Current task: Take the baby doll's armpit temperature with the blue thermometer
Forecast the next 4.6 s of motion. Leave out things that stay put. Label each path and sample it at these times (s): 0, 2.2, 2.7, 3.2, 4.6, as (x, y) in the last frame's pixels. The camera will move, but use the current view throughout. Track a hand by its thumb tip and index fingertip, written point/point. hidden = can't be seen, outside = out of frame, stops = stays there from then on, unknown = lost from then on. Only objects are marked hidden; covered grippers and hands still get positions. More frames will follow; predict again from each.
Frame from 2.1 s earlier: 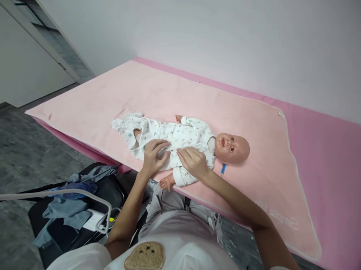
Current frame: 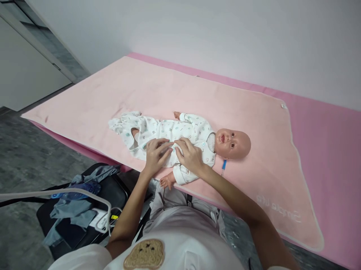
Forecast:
thermometer with blue end: (223, 169) (200, 193) (219, 200) (239, 207) (222, 173)
right hand: (177, 149)/(174, 142) (208, 193)/(204, 211) unknown

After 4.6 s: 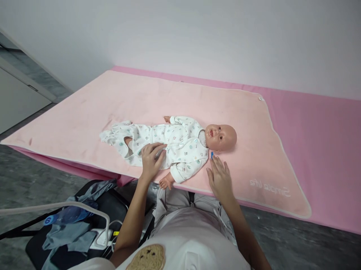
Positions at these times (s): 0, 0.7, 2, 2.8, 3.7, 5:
left hand: (164, 151)/(166, 146) (164, 151)/(166, 146) (164, 151)/(166, 146) (165, 140)/(167, 136) (191, 139)/(191, 141) (192, 136)/(192, 139)
right hand: (209, 169)/(210, 158) (200, 174)/(208, 159) (203, 175)/(210, 159) (213, 160)/(209, 156) (199, 139)/(194, 142) (194, 138)/(193, 137)

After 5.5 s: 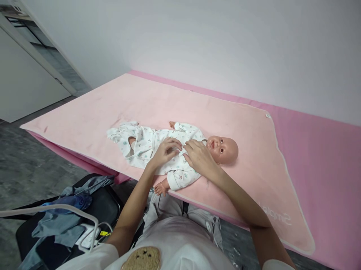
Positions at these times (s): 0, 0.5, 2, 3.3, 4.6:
left hand: (180, 149)/(181, 151) (180, 154)/(181, 152) (180, 154)/(180, 150) (177, 154)/(177, 151) (165, 156)/(167, 154)

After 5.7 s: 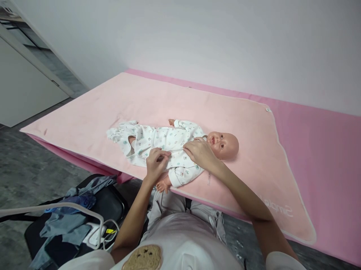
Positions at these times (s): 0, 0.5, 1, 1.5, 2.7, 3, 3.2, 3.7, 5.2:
thermometer with blue end: (209, 173) (209, 173) (209, 173) (209, 173) (209, 173) (213, 172) (214, 168) (202, 138) hidden
left hand: (167, 154)/(168, 156) (169, 153)/(166, 150) (168, 153)/(164, 148) (168, 154)/(170, 152) (166, 155)/(170, 150) (183, 135)/(187, 133) (200, 142)/(200, 138) (190, 132)/(191, 128) (188, 120)/(185, 125)
right hand: (184, 148)/(185, 152) (185, 148)/(187, 152) (193, 148)/(195, 153) (202, 163)/(197, 157) unknown

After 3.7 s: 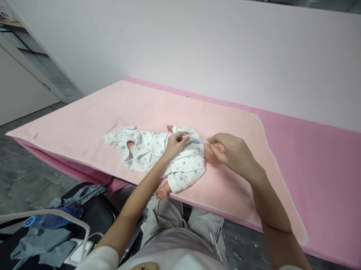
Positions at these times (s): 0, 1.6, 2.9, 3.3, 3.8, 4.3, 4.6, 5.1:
left hand: (190, 138)/(190, 134) (186, 127)/(183, 131) (186, 128)/(181, 135) stops
right hand: (212, 144)/(209, 146) (199, 138)/(196, 142) (208, 136)/(216, 141) (208, 137)/(216, 141) (208, 137)/(215, 143) (209, 135)/(215, 142) (211, 135)/(213, 141) (216, 134)/(212, 136)

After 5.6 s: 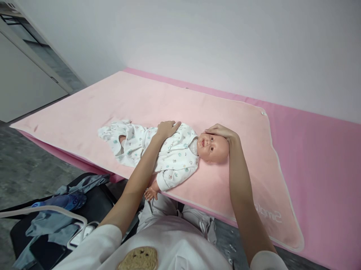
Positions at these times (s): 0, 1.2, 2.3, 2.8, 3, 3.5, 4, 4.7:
left hand: (181, 123)/(176, 129) (181, 123)/(175, 130) (180, 123)/(175, 130) (185, 137)/(191, 126) (187, 151)/(195, 134) (186, 128)/(179, 136) (184, 126)/(181, 134) (176, 129)/(182, 122)
right hand: (205, 132)/(206, 139) (206, 129)/(204, 133) (205, 131)/(208, 138) (206, 126)/(205, 132) (204, 127)/(208, 138) (193, 135)/(196, 143) (188, 136)/(184, 139) (212, 117)/(210, 113)

